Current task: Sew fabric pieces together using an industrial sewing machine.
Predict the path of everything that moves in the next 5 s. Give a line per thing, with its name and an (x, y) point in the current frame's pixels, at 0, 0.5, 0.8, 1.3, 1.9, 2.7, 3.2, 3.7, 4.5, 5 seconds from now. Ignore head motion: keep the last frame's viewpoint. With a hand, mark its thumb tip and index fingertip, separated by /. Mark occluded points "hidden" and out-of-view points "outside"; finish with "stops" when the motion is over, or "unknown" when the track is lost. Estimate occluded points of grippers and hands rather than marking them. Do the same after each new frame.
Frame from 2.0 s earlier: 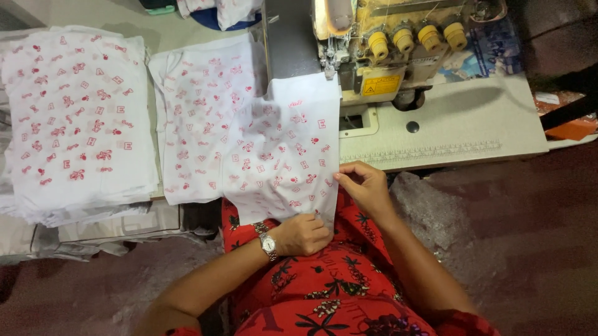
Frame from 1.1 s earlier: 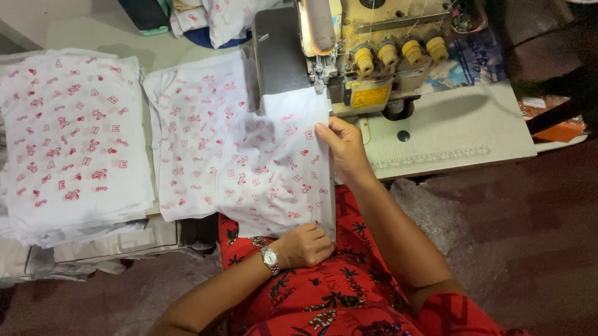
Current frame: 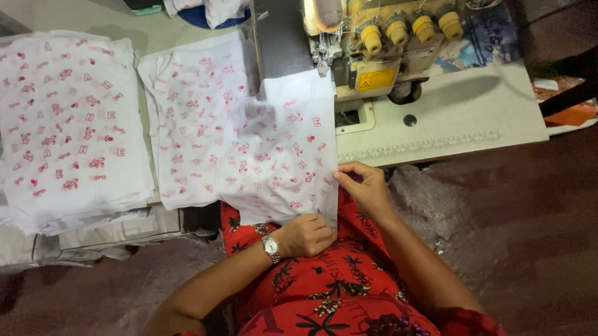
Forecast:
white fabric piece with red print: (283, 151) (284, 152) (281, 150) (293, 139) (296, 134) (297, 132) (299, 130) (300, 115) (297, 92) (294, 75)
left hand: (336, 239)/(330, 237) (330, 241)/(327, 240) (278, 220)/(283, 217) (273, 117)/(276, 114) (287, 97)/(287, 99) (292, 98)/(291, 94) (293, 97)/(292, 93) (291, 79)/(290, 76) (286, 56)/(280, 60) (281, 60)/(276, 46)
right hand: (334, 175)/(334, 171) (339, 172)/(347, 172) (339, 176)/(328, 173) (328, 173)/(330, 169) (326, 183)/(329, 179) (330, 187)/(332, 183) (333, 188)/(334, 184) (332, 169)/(334, 166) (327, 142)/(329, 138) (325, 118)/(327, 115)

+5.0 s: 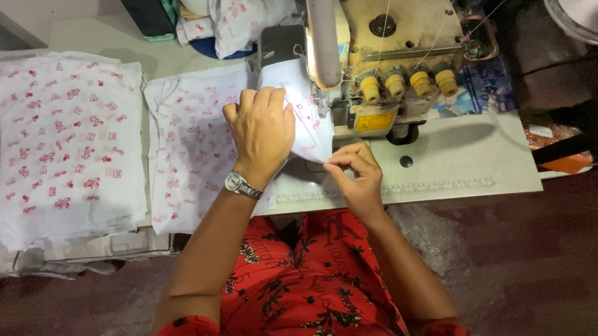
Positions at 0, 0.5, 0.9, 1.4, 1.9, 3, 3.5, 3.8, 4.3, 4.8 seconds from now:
white fabric piece with red print: (299, 121) (293, 112) (289, 108) (285, 102) (279, 101) (260, 167) (315, 176) (316, 174) (310, 170) (307, 157)
left hand: (287, 107)/(283, 94) (277, 102)/(276, 86) (273, 93)/(270, 78) (269, 84)/(263, 68) (261, 73)/(259, 69) (224, 158)/(234, 152) (286, 191)/(280, 173) (286, 190)/(274, 169) (250, 155)/(248, 152) (244, 121)/(250, 123)
right hand: (326, 163)/(328, 160) (323, 144)/(325, 141) (327, 132)/(324, 126) (327, 140)/(328, 122) (334, 168)/(332, 152) (299, 175)/(299, 142) (342, 135)/(341, 137) (343, 133)/(352, 124) (369, 135)/(370, 130) (369, 124)/(370, 125)

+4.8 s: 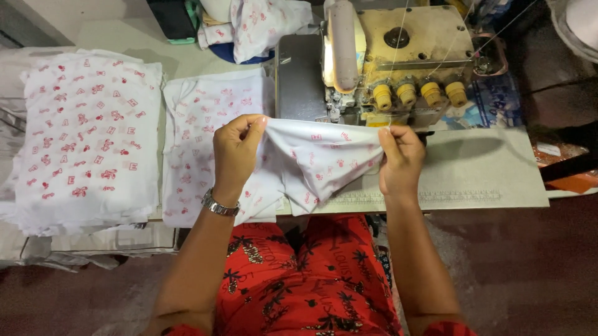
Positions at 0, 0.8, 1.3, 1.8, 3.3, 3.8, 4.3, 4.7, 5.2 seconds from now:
white fabric piece with red print: (320, 159) (290, 223) (271, 188) (302, 167) (300, 181) (298, 180) (298, 176) (297, 179) (291, 171)
left hand: (263, 120)/(268, 123) (305, 164)/(318, 159) (165, 135)/(167, 127) (299, 129)/(290, 88) (333, 143)/(328, 141) (330, 134)/(326, 132) (313, 138)/(303, 138) (329, 144)/(327, 119) (320, 111)/(321, 105)
right hand: (382, 131)/(382, 132) (303, 184)/(316, 161) (368, 163)/(372, 160) (335, 128)/(339, 124) (344, 129)/(344, 128) (328, 139)/(343, 131) (340, 133)/(351, 132) (341, 132)/(355, 131) (322, 162)/(335, 155)

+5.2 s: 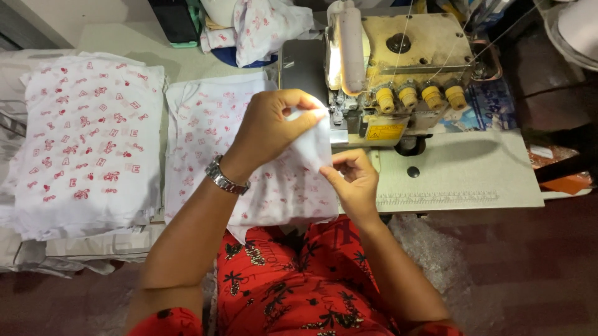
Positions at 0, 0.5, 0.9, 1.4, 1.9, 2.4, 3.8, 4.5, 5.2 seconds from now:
white fabric piece with red print: (292, 175) (285, 169) (271, 167) (309, 197) (304, 168) (303, 168) (314, 192) (322, 191) (298, 164)
left hand: (321, 117)/(322, 111) (309, 94)/(309, 92) (222, 55)/(224, 58) (112, 113)/(117, 112) (335, 107)/(335, 104) (334, 106)/(335, 102) (333, 144)/(327, 137) (340, 145)/(339, 126) (312, 195)/(315, 185)
right hand: (322, 166)/(335, 160) (312, 187)/(319, 183) (343, 198)/(341, 197) (398, 279)/(389, 260) (340, 224)/(347, 210) (333, 164)/(341, 162) (330, 199)/(339, 195) (340, 183)/(350, 182) (319, 233)/(312, 228)

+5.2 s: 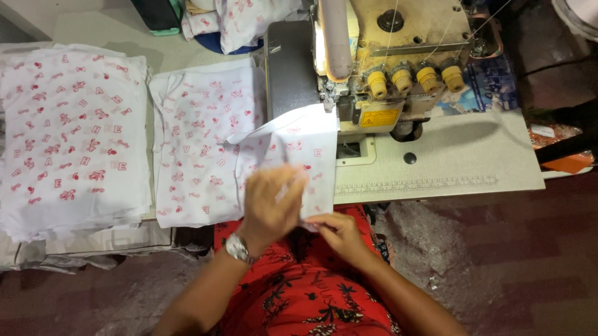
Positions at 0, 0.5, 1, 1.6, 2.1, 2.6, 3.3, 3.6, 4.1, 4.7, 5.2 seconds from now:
white fabric piece with red print: (290, 157) (290, 164) (289, 164) (283, 160) (281, 159) (281, 160) (282, 170) (288, 167) stops
left hand: (305, 190)/(307, 179) (318, 244)/(320, 235) (283, 234)/(288, 230) (249, 164)/(246, 155) (243, 167)/(238, 165) (244, 171)/(239, 167) (298, 241)/(298, 241) (331, 256)/(321, 256) (333, 259)/(322, 258) (326, 260)/(320, 259) (263, 198)/(263, 198)
right hand: (314, 226)/(307, 222) (324, 213)/(309, 216) (319, 224)/(313, 211) (314, 194)/(315, 197) (313, 187)/(317, 188) (315, 187)/(318, 188) (324, 172)/(337, 151) (325, 166)/(341, 150) (327, 192)/(334, 182) (335, 193)/(339, 190) (327, 201)/(326, 199)

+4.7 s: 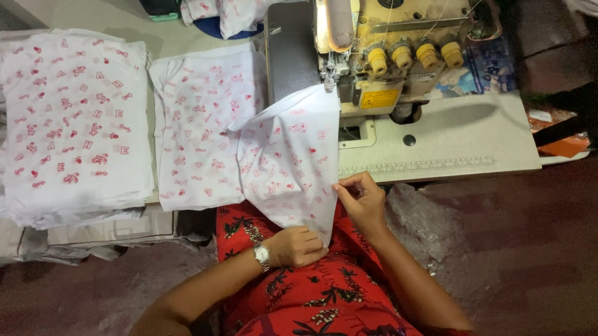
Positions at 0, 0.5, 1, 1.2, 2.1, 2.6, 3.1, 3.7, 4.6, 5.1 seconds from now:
white fabric piece with red print: (292, 161) (289, 158) (302, 153) (301, 154) (302, 156) (303, 152) (303, 138) (309, 119) (302, 95) (298, 86)
left hand: (328, 252)/(321, 252) (265, 190)/(265, 190) (293, 114)/(291, 117) (294, 119)/(294, 119) (296, 122)/(296, 119) (297, 116)/(296, 114) (295, 102)/(285, 107) (298, 98)/(291, 80) (289, 89)/(282, 69) (285, 73)/(274, 57)
right hand: (336, 185)/(341, 182) (328, 193)/(327, 191) (327, 199)/(327, 196) (326, 201)/(328, 196) (329, 207)/(329, 204) (331, 204)/(332, 200) (330, 190)/(332, 187) (327, 163)/(330, 161) (329, 122)/(331, 120) (333, 110)/(332, 100)

